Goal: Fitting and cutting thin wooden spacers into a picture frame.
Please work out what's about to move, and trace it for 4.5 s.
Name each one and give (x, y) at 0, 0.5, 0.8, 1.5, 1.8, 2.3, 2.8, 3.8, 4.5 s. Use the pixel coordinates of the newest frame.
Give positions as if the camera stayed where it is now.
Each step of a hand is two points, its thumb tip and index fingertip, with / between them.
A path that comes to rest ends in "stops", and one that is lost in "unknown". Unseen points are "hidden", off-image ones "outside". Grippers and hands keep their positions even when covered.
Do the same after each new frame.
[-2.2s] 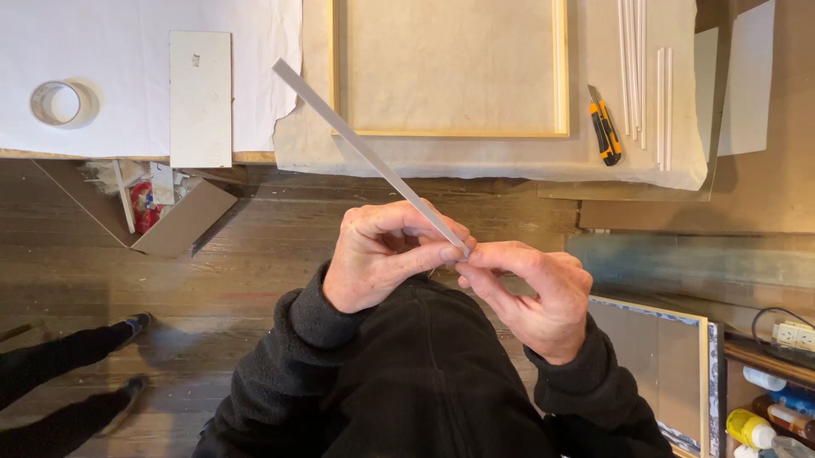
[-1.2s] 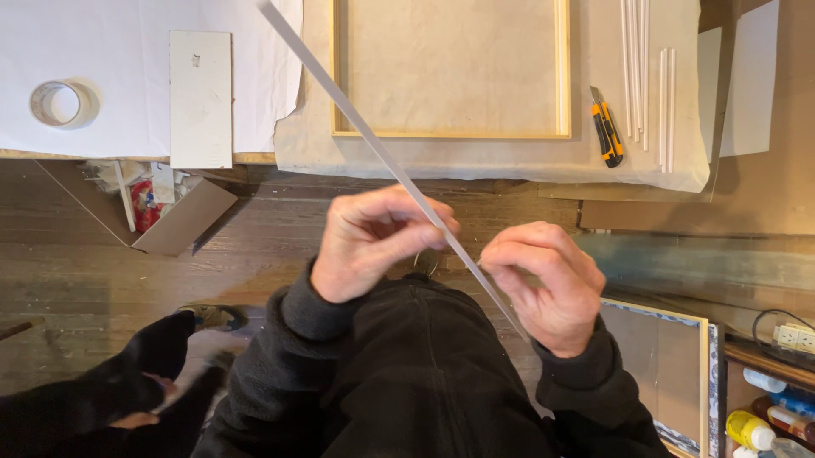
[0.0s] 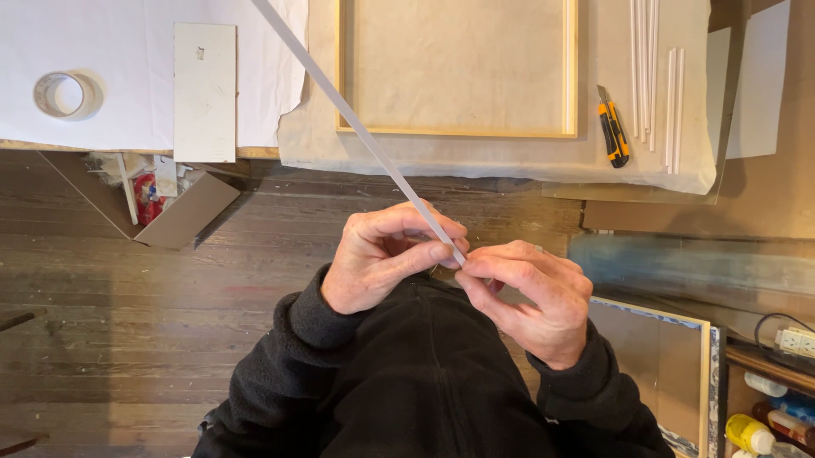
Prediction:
thin white spacer strip: (357, 126) (367, 125) (367, 126) (363, 126) (354, 126) (361, 159) (298, 142) (348, 143) (324, 151)
left hand: (447, 249)/(459, 235) (448, 247)/(459, 233) (448, 247)/(460, 233) (446, 247)/(458, 232) (442, 248)/(456, 232) (413, 230)/(424, 209) (368, 212)/(378, 182) (414, 243)/(430, 224) (369, 214)/(383, 190)
right hand: (464, 267)/(465, 269) (465, 263)/(469, 272) (463, 267)/(468, 265) (463, 266)/(466, 266) (463, 270)/(468, 269) (471, 264)/(470, 262) (450, 278)/(450, 273) (446, 277)/(448, 274) (452, 268)/(450, 271)

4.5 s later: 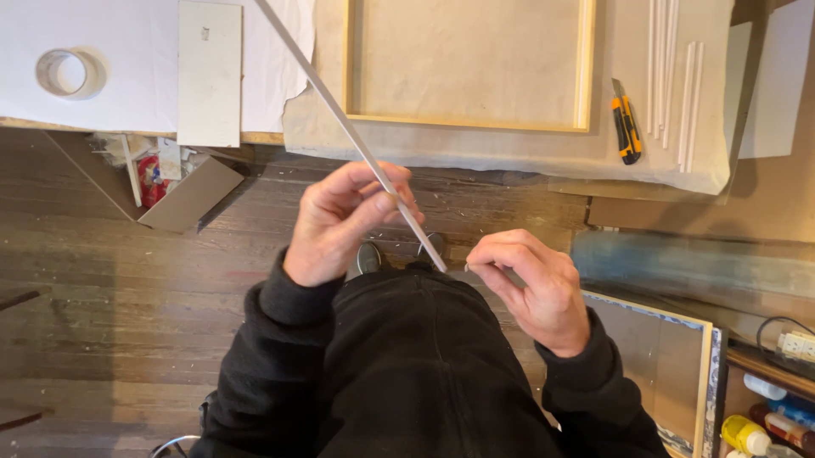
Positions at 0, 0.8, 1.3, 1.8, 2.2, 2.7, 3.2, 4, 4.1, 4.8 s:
thin white spacer strip: (349, 130) (502, 165) (478, 183) (518, 118) (491, 124) (488, 126) (474, 131) stops
left hand: (391, 196)/(406, 174) (316, 198)/(334, 186) (378, 183)/(381, 180) (444, 148)/(443, 112) (434, 157)/(419, 124) (430, 152)/(414, 126) (436, 141)/(437, 123) (461, 134)/(469, 132) stops
right hand: (473, 255)/(470, 258) (507, 185)/(494, 167) (528, 188)/(517, 173) (566, 108)/(559, 104) (530, 111)/(523, 110) (526, 112)/(517, 112) (516, 117)/(507, 116) (539, 130)/(535, 126) (549, 131)/(544, 124) (541, 138)/(546, 129)

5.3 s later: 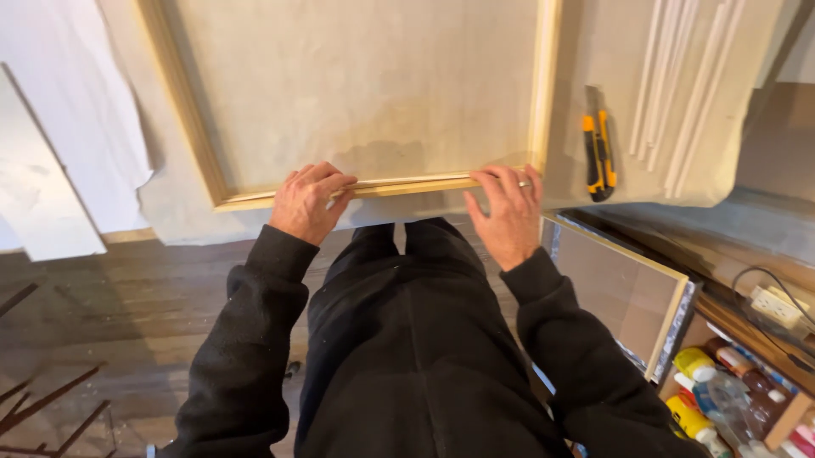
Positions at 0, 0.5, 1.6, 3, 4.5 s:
thin white spacer strip: (382, 182) (370, 183) (351, 192) (373, 190) (373, 190)
glazed wooden picture frame: (363, 79) (363, 79) (363, 79) (363, 79) outside
left hand: (352, 192)/(354, 183) (314, 200)/(315, 194) (285, 206)/(273, 204) (232, 208)/(228, 204) (415, 217)/(426, 211)
right hand: (466, 193)/(472, 176) (490, 191)/(492, 177) (346, 208)/(335, 197) (429, 202)/(414, 187) outside

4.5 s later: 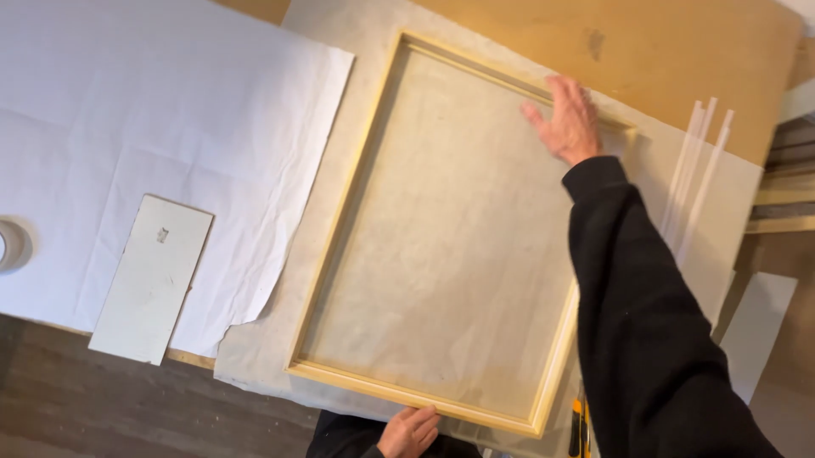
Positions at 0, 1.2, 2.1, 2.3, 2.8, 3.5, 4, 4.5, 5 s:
thin white spacer strip: (414, 393) (368, 318) (502, 59) outside (493, 15) (538, 56) stops
glazed wooden picture frame: (465, 235) (535, 195) (412, 164) (415, 175) (398, 185) (398, 169) (447, 219) stops
thin white spacer strip: hidden hidden hidden hidden hidden hidden hidden (625, 205) (631, 304)
left hand: (426, 411)/(434, 405) (386, 365)/(376, 335) unknown
right hand: (526, 105)/(549, 78) (707, 94)/(720, 86) (395, 396)/(384, 369) (358, 403)/(356, 376) (339, 406)/(338, 387) (341, 390)/(324, 382) (562, 327)/(568, 326) (579, 293)/(579, 293) (636, 419)/(631, 408)

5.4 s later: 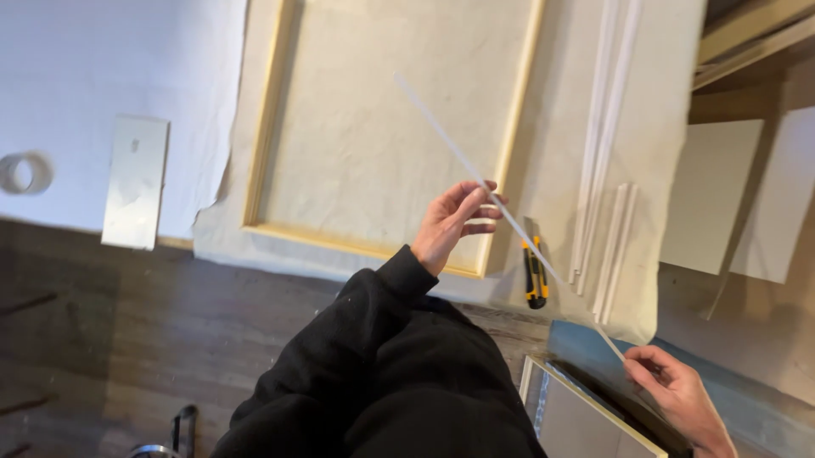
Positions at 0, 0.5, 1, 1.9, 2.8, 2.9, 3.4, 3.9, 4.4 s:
thin white spacer strip: (507, 214) (445, 267) (425, 281) (403, 272) (420, 280) (415, 281) (393, 271) stops
yellow and black utility knife: (534, 268) (534, 268) (534, 268) (534, 268) (534, 268) (534, 268) (534, 268) (534, 268) (563, 213)
left hand: (478, 194)/(491, 188) (375, 246)/(386, 243) (341, 268)/(352, 266) (320, 276)/(314, 260) (329, 275)/(326, 252) (353, 277)/(354, 256) (442, 285)/(447, 285) stops
right hand: (631, 370)/(624, 364) (646, 356)/(639, 343) (636, 357)/(629, 347) (532, 298)/(527, 288) (500, 302)/(497, 289) (491, 300)/(486, 290) (470, 289)/(467, 286) (503, 272)/(513, 265) (549, 218)/(569, 200)

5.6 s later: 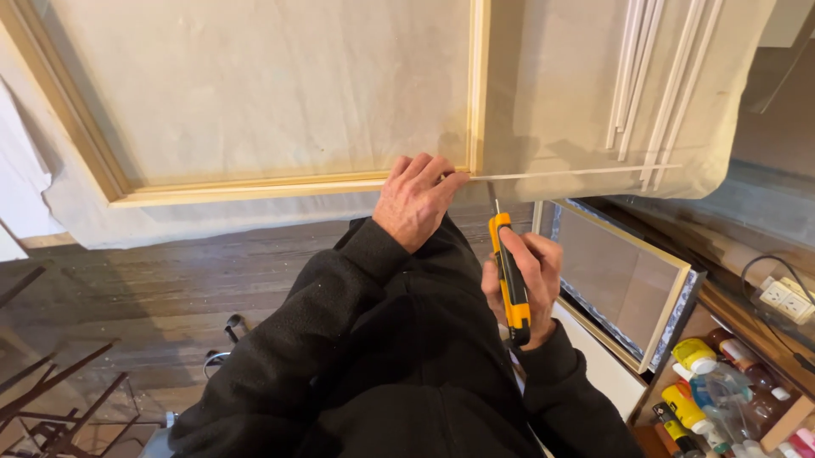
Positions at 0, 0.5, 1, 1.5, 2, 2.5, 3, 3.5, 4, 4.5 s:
thin white spacer strip: (395, 179) (391, 181) (392, 180) (395, 181) (396, 179) (398, 178) (408, 211) (425, 223) stops
yellow and black utility knife: (509, 270) (483, 262) (483, 260) (485, 258) (486, 256) (487, 257) (558, 291) (532, 310) (491, 289) (486, 282)
left hand: (452, 179)/(463, 179) (450, 174)/(469, 181) (451, 175)/(472, 183) (453, 177)/(472, 183) (454, 178)/(472, 182) (458, 178)/(466, 177) (481, 218)/(478, 218) (455, 234)/(467, 224) (467, 230)/(466, 230) (470, 221)/(467, 227)
right hand: (486, 259)/(501, 230) (465, 250)/(480, 235) (465, 247)/(478, 231) (467, 245)/(479, 228) (467, 244)/(478, 227) (470, 243)/(481, 227) (507, 344)/(566, 279) (504, 339)/(543, 319) (480, 299)/(495, 268) (476, 292)/(490, 263)

